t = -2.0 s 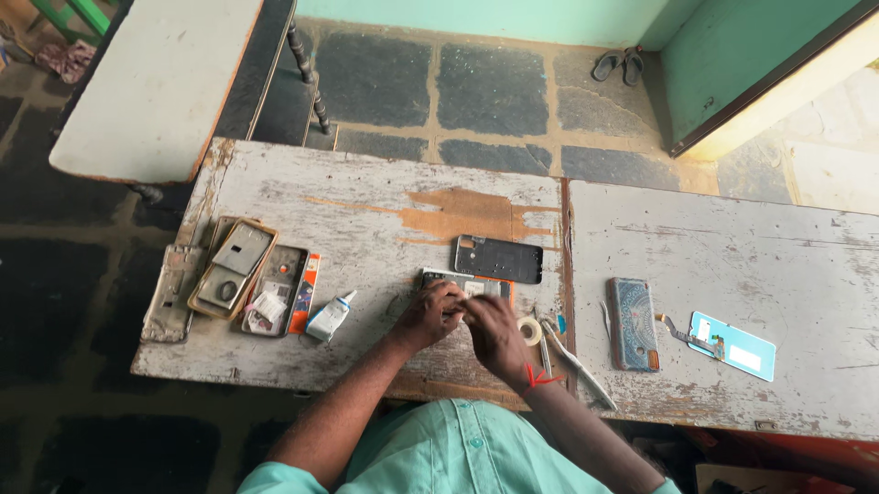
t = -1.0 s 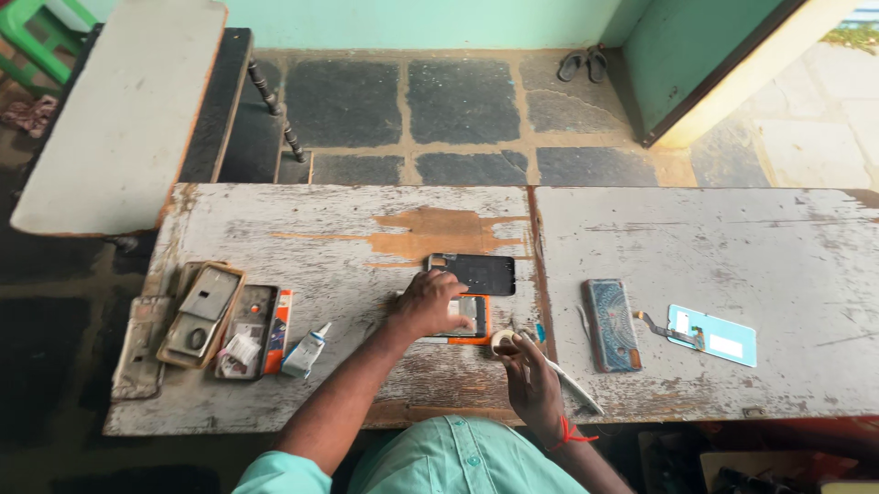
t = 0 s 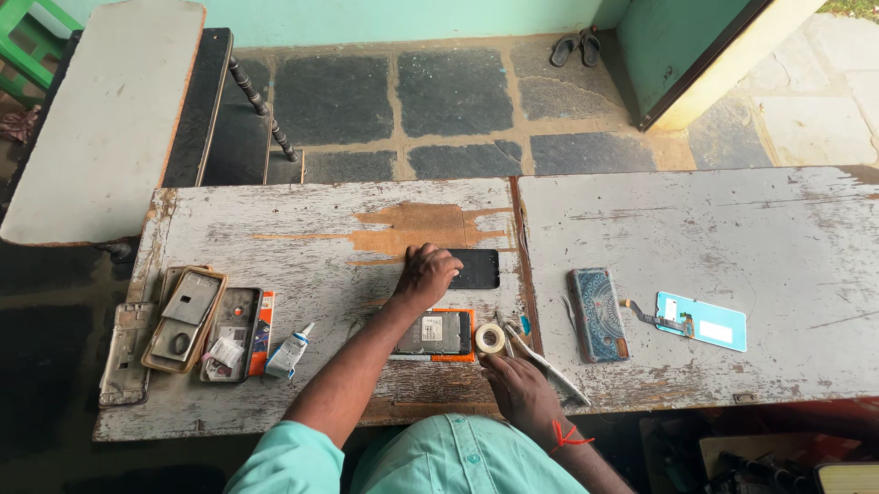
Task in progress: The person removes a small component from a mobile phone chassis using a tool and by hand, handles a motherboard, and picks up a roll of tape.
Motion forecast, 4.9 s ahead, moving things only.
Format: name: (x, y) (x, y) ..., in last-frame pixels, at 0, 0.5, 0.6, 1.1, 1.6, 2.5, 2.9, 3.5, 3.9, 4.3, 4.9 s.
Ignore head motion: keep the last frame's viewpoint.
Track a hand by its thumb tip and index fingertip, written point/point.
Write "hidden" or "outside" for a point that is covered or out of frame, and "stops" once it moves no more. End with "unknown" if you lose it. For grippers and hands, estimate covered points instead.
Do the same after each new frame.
thin brass screwdriver: (483, 360) (483, 360) (482, 360) (495, 310) (470, 322) (474, 317) (435, 325) (474, 313) (469, 334) (480, 322) (475, 326)
left hand: (454, 273)/(457, 268) (485, 262)/(484, 258) (482, 257)/(484, 257) (437, 306)/(428, 300) (428, 323)/(420, 313) (412, 353)/(394, 301) (412, 362)/(390, 311) (406, 350)/(397, 303) (427, 345)/(430, 330) (441, 347)/(437, 300) (436, 343)/(439, 299)
right hand: (488, 379)/(485, 353) (488, 379)/(484, 356) (487, 380)/(483, 355) (497, 317)/(512, 297) (469, 328)/(481, 312) (472, 321)/(484, 298) (438, 331)/(442, 303) (476, 321)/(483, 292) (470, 343)/(472, 315) (481, 330)/(483, 304) (475, 334)/(480, 308)

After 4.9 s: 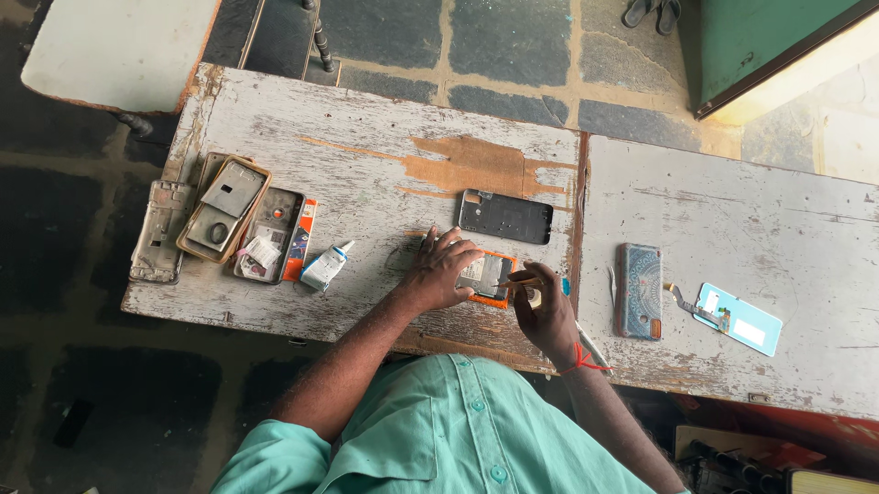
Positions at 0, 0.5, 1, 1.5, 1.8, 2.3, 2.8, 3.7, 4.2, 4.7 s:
thin brass screwdriver: (519, 283) (499, 290) (486, 290) (481, 289) (481, 293) (478, 288) (486, 290) (489, 300) (531, 331) (572, 306)
left hand: (467, 293)/(478, 251) (467, 293)/(478, 250) (469, 296)/(477, 250) (475, 295)/(478, 251) (471, 297)/(476, 253) (467, 297)/(477, 253) (458, 296)/(480, 250) (475, 253)/(484, 240) (505, 228)/(504, 229) (515, 234)/(513, 236)
right hand: (516, 291)/(530, 266) (500, 298)/(509, 272) (494, 302)/(482, 278) (488, 300)/(479, 285) (490, 294)/(489, 276) (490, 295)/(487, 275) (492, 295)/(488, 280) (494, 299)/(491, 284) (529, 338)/(535, 318) (560, 314)/(576, 302)

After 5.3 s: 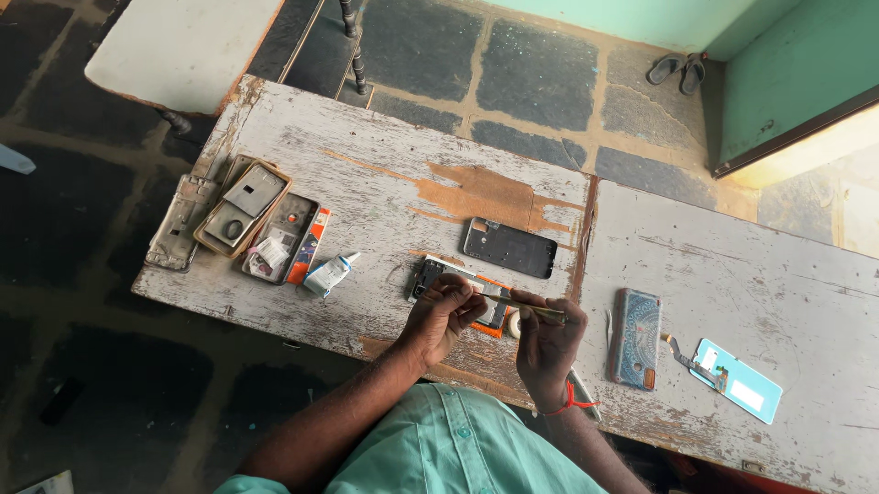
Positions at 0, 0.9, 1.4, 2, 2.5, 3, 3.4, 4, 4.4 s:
thin brass screwdriver: (522, 305) (532, 300) (513, 277) (504, 277) (498, 276) (495, 271) (500, 272) stops
left hand: (467, 289)/(462, 285) (463, 276)/(473, 274) (470, 334)/(472, 296) (467, 333)/(474, 297) (461, 329)/(475, 298) (463, 330)/(475, 299) stops
right hand: (526, 313)/(547, 304) (536, 305)/(557, 294) (515, 281)/(528, 255) (507, 281)/(514, 255) (496, 271)/(502, 251) (492, 273)/(493, 252) (497, 272)/(499, 252) (497, 273)/(498, 255) (502, 275)/(505, 257)

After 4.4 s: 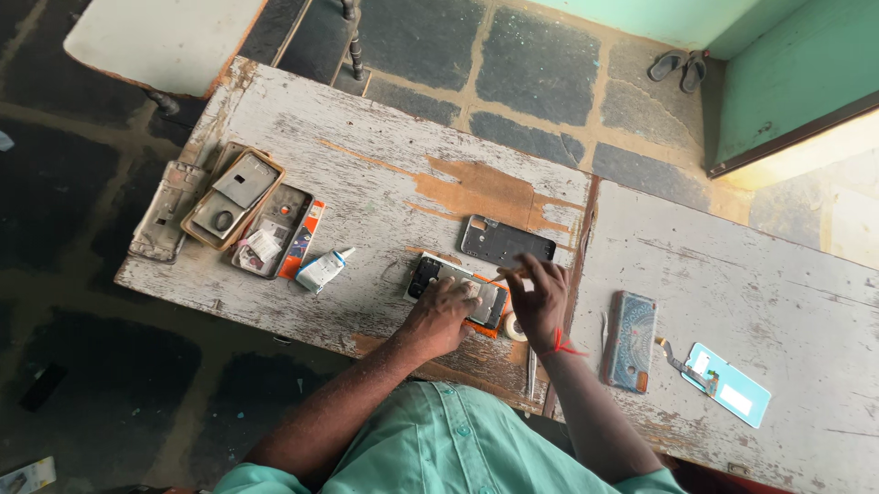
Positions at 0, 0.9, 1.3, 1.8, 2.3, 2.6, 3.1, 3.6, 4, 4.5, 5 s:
thin brass screwdriver: (507, 274) (532, 316) (511, 352) (528, 343) (481, 294) (482, 299) (478, 301) (489, 290) (491, 292) (487, 278) (471, 265)
left hand: (467, 334)/(474, 300) (485, 265)/(481, 269) (501, 241)/(499, 247) (456, 239)/(465, 229) (413, 316)/(413, 310) (420, 299)/(418, 299) (427, 296)/(422, 293) (446, 288)/(440, 285) (447, 278)/(443, 278) (460, 285)/(456, 276) (463, 311)/(455, 252)
right hand: (506, 275)/(510, 257) (531, 320)/(547, 303) (512, 358)/(520, 335) (527, 345)/(538, 327) (483, 296)/(491, 278) (485, 303)/(502, 289) (477, 304)/(495, 293) (490, 295)/(508, 280) (491, 298)/(512, 289) (490, 280)/(508, 259) (473, 272)/(480, 247)

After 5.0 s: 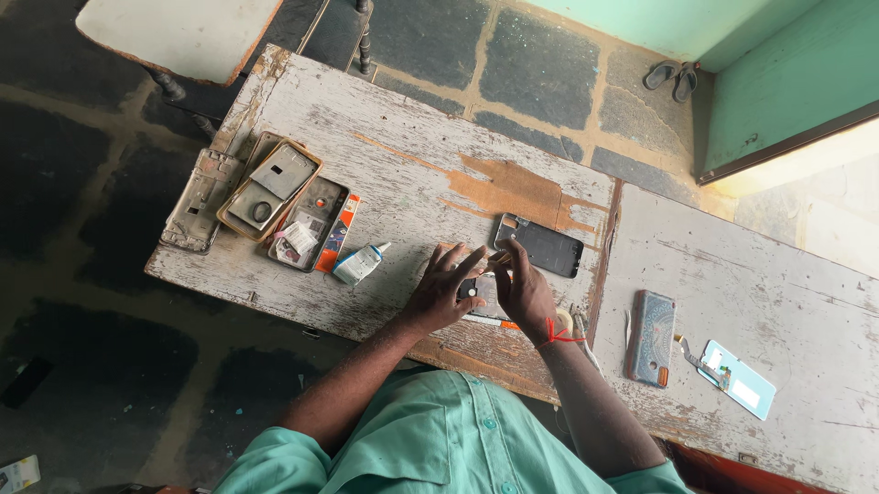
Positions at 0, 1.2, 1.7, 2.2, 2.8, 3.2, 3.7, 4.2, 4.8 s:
thin brass screwdriver: (494, 261) (488, 270) (486, 268) (489, 268) (478, 267) (488, 267) (522, 346) (527, 343) (533, 343)
left hand: (485, 305)/(481, 247) (484, 333)/(474, 281) (483, 329)/(473, 280) (482, 329)/(472, 280) (484, 327)/(472, 278) (483, 325)/(472, 278) (512, 251)/(513, 251) (506, 246)/(505, 244) (509, 243)/(506, 245)
right hand: (495, 267)/(504, 242) (486, 266)/(488, 245) (483, 269)/(486, 253) (485, 267)/(488, 253) (477, 266)/(478, 249) (489, 269)/(493, 247) (521, 357)/(526, 337) (526, 352)/(535, 331) (528, 352)/(536, 331)

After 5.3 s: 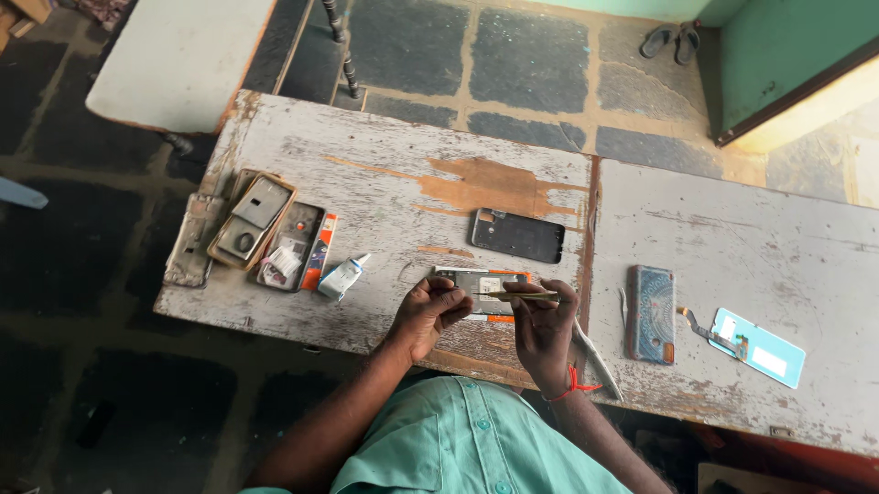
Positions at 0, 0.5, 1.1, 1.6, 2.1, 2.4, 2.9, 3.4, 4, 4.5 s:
thin brass screwdriver: (519, 295) (490, 298) (486, 302) (484, 294) (476, 291) (457, 284) (452, 292) (451, 298) (450, 286) (450, 290)
left hand: (457, 294)/(449, 285) (446, 302)/(438, 291) (447, 305)/(439, 298) (443, 298)/(434, 290) (454, 307)/(449, 297) (456, 316)/(449, 277) (456, 317)/(444, 273) (447, 249)/(451, 243) (470, 237)/(471, 231) (474, 234)/(470, 234)
right hand: (515, 304)/(540, 285) (489, 306)/(510, 286) (487, 309)/(503, 288) (484, 302)/(502, 286) (474, 297)/(486, 270) (462, 295)/(462, 267) (457, 297)/(455, 272) (452, 298)/(453, 281) (459, 303)/(448, 278) (454, 293)/(450, 276)

